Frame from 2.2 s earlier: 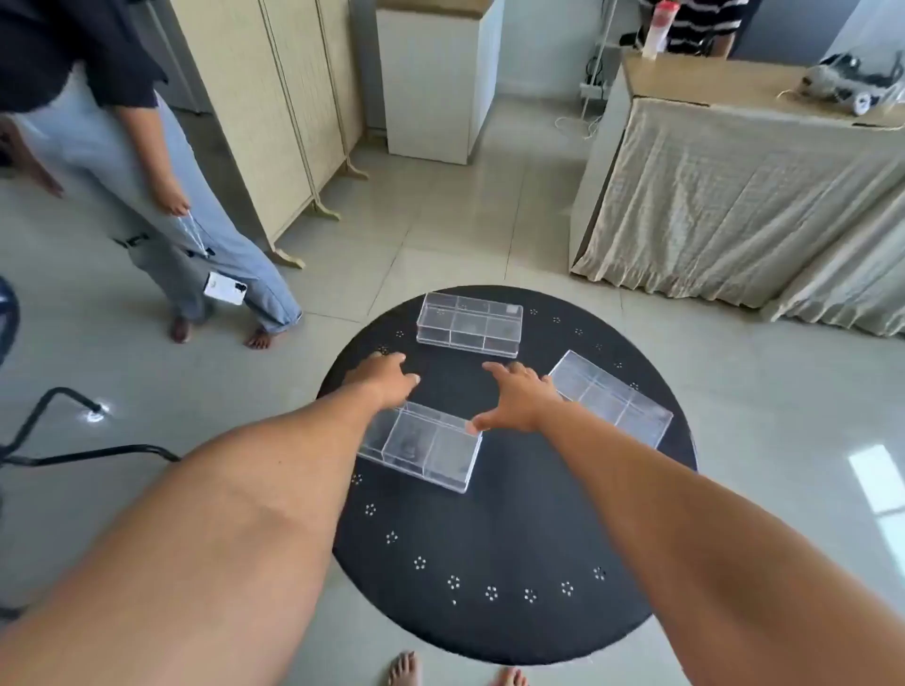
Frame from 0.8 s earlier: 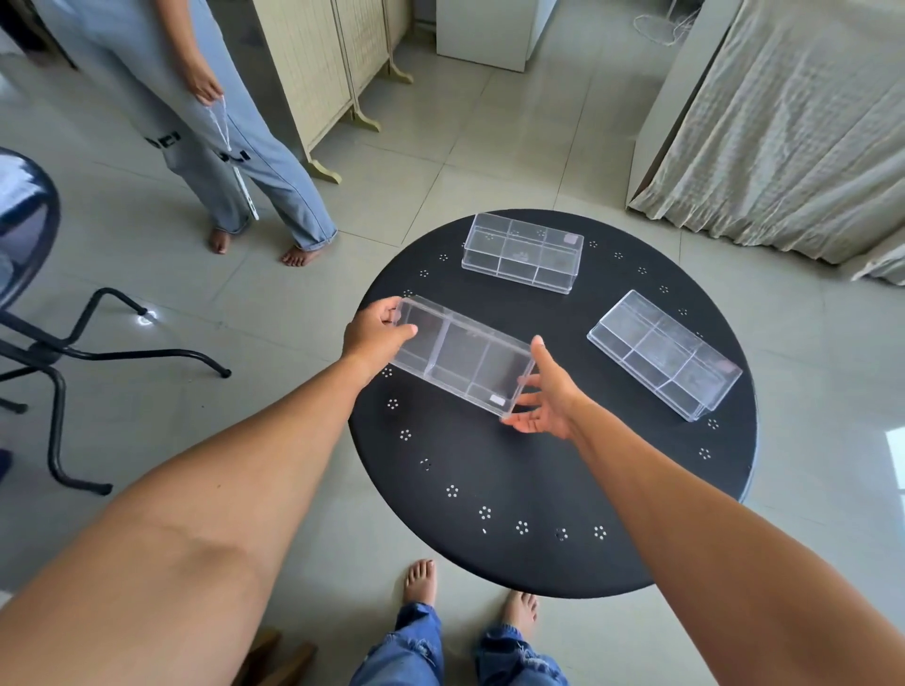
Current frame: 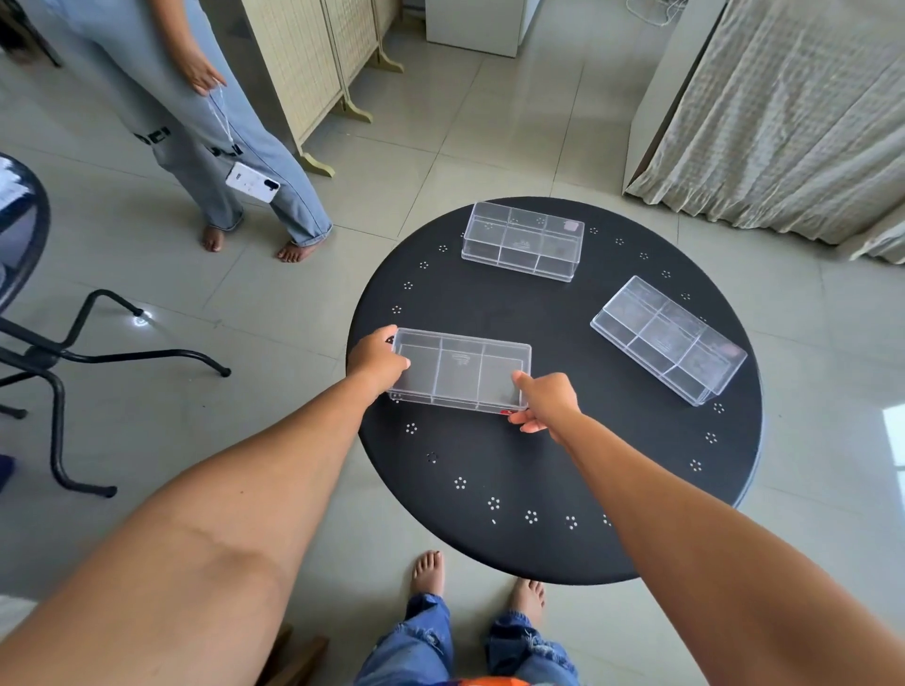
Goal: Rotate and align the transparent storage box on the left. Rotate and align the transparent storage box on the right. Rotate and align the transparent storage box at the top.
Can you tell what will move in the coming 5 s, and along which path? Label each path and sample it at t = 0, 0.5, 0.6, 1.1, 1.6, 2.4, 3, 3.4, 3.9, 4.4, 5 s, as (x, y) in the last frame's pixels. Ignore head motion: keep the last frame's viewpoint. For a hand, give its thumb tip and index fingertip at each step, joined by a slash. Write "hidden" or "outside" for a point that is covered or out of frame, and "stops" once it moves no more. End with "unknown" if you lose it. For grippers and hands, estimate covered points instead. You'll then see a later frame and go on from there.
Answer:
clear three-compartment storage box: (669, 339) (669, 339) (669, 339) (669, 339) (671, 336) (684, 318) (678, 324) (677, 326) (676, 328) (660, 324) (660, 324)
left hand: (403, 361)/(392, 327) (401, 337)/(391, 310) (409, 321)/(406, 298) (562, 315)/(560, 287) (622, 346)/(602, 281) (620, 315)/(617, 278) (625, 302)/(611, 294) (617, 311)/(618, 296) (615, 310)/(612, 294) (580, 248)/(587, 242) (487, 272)/(459, 211)
right hand: (513, 376)/(520, 396) (537, 363)/(534, 388) (553, 362)/(548, 383) (676, 369)/(705, 365) (687, 404)/(755, 354) (747, 339)/(733, 347) (739, 328)/(737, 352) (738, 333)/(739, 352) (742, 342)/(738, 357) (709, 258)/(705, 251) (569, 277)/(596, 227)

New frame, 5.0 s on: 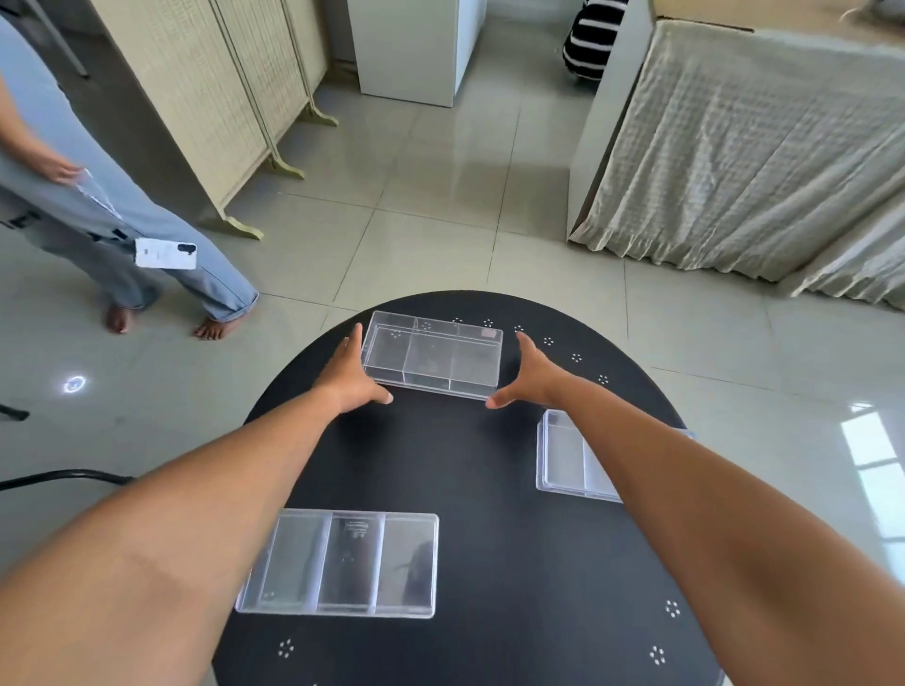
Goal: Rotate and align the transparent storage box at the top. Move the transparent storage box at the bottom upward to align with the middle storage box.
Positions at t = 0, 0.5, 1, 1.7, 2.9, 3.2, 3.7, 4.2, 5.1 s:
clear three-compartment storage box: (342, 564) (342, 564) (342, 564) (342, 564) (342, 564) (342, 564) (342, 564) (354, 546) (477, 583)
clear three-compartment storage box: (431, 355) (427, 354) (432, 329) (425, 344) (424, 343) (420, 345) (425, 355) stops
left hand: (390, 404)/(355, 325) (389, 381)/(358, 321) (382, 331)/(361, 304) (370, 330)/(354, 327) (370, 333)/(365, 332) (357, 344)/(338, 341) (339, 449)/(332, 423) (271, 576)/(228, 535) (385, 621)/(389, 581)
right hand: (488, 407)/(519, 334) (478, 398)/(492, 335) (488, 308)/(493, 333) (472, 332)/(489, 352) (483, 340)/(487, 360) (489, 340)/(493, 362) (461, 433)/(469, 461) (429, 560)/(427, 583) (566, 638)/(542, 617)

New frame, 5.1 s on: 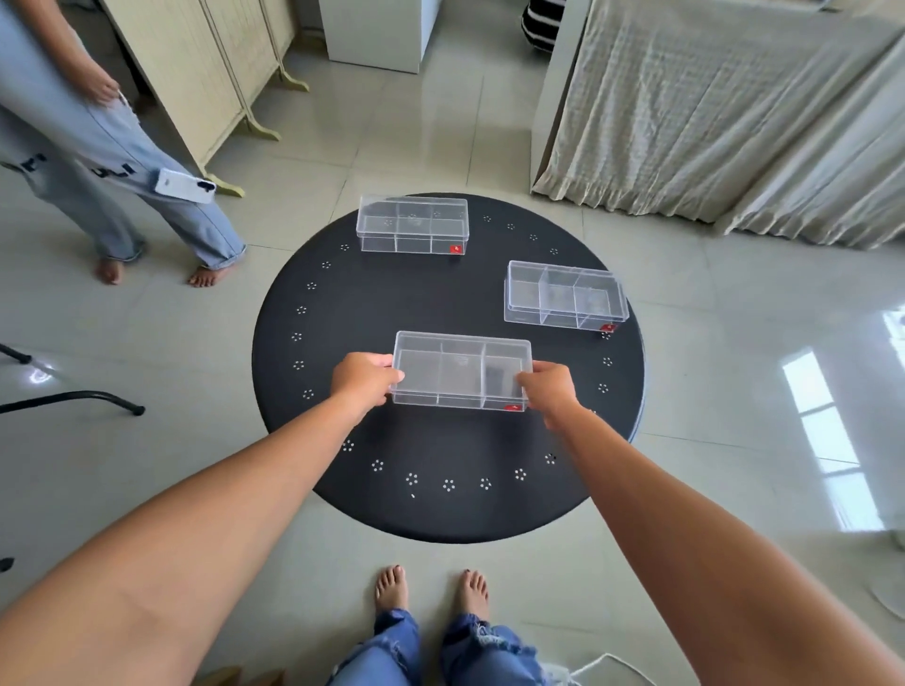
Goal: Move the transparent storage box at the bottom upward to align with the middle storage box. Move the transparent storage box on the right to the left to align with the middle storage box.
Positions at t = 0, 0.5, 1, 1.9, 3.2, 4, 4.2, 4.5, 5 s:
clear three-compartment storage box: (564, 297) (564, 297) (564, 297) (564, 297) (488, 289) (465, 323) stops
left hand: (397, 377)/(397, 361) (402, 390)/(404, 379) (401, 388)/(403, 380) (492, 294)/(482, 282) (428, 286)/(442, 277) (411, 329)/(420, 314) (414, 323)/(403, 326) (415, 318)/(407, 332) (417, 316)/(405, 329)
right hand: (524, 386)/(508, 379) (523, 389)/(514, 377) (520, 388)/(519, 371) (602, 322)/(608, 320) (553, 303)/(548, 304) (531, 331)/(524, 327) (520, 320)/(520, 326) (514, 321)/(513, 327) (516, 327)/(516, 337)

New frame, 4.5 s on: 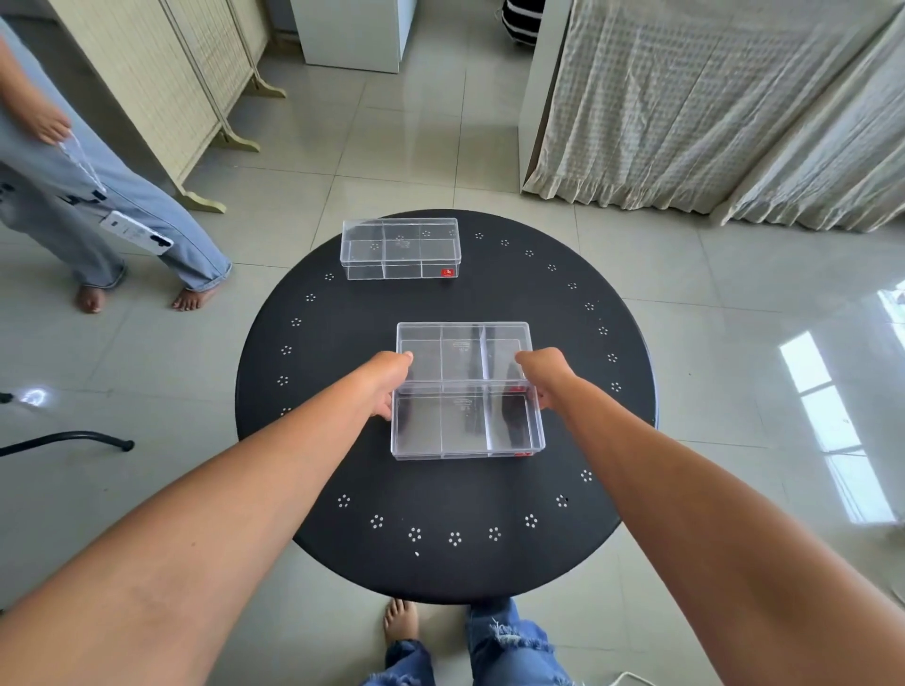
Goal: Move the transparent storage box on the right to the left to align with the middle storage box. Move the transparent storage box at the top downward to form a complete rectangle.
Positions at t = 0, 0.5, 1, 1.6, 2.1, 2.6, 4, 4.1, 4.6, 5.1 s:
clear three-compartment storage box: (400, 248) (400, 248) (400, 248) (400, 248) (400, 248) (407, 246) (461, 295) stops
left hand: (410, 357)/(402, 369) (412, 355)/(400, 366) (412, 354)/(398, 366) (377, 306)/(369, 318) (343, 240)/(317, 247) (359, 236)/(365, 257) (404, 292)/(405, 296) (405, 293)/(410, 298) (407, 295)/(417, 307) (405, 295)/(393, 298)
right hand: (517, 354)/(516, 360) (519, 360)/(519, 368) (522, 360)/(523, 369) (521, 300)/(527, 310) (460, 237)/(463, 243) (456, 240)/(451, 247) (526, 303)/(536, 300) stops

